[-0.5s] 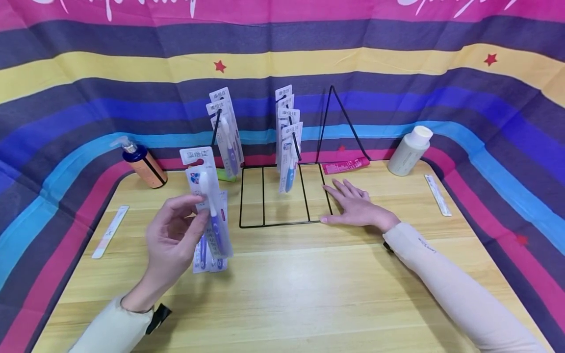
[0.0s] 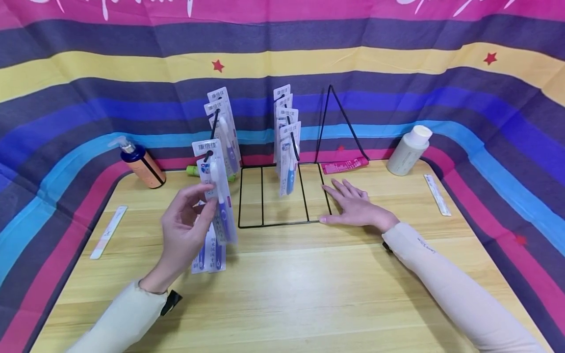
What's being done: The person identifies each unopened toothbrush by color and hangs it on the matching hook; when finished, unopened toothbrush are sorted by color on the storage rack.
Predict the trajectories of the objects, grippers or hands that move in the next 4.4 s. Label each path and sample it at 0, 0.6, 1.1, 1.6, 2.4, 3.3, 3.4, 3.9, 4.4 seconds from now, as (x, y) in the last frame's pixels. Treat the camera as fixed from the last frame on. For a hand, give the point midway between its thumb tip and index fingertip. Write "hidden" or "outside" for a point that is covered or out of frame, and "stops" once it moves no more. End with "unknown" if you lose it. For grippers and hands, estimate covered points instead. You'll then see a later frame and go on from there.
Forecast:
packaged purple toothbrush: (217, 193) (223, 158) (222, 151) stops
packaged purple toothbrush: (201, 244) (201, 244) (201, 244) (201, 244) (199, 232) (172, 211) (171, 206) (171, 182) (205, 198)
left hand: (207, 195) (211, 161) (203, 159) (188, 182) (199, 227) (167, 204) (166, 201) (172, 198) (203, 217)

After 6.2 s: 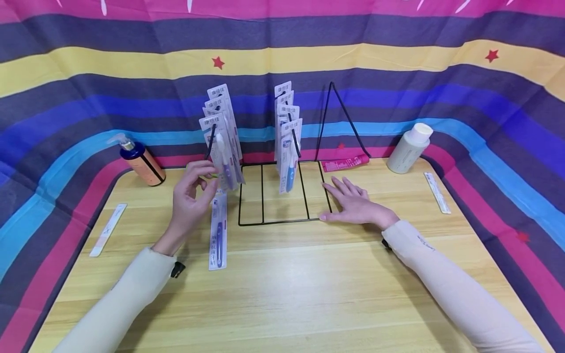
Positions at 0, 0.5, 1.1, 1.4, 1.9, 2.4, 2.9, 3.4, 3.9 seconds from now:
packaged purple toothbrush: (218, 228) (218, 228) (218, 228) (208, 226) (193, 220) (184, 186) (201, 193) (217, 189) (222, 171)
left hand: (212, 176) (206, 204) (213, 225) (204, 226) (184, 219) (176, 196) (194, 215) (210, 208) (217, 189)

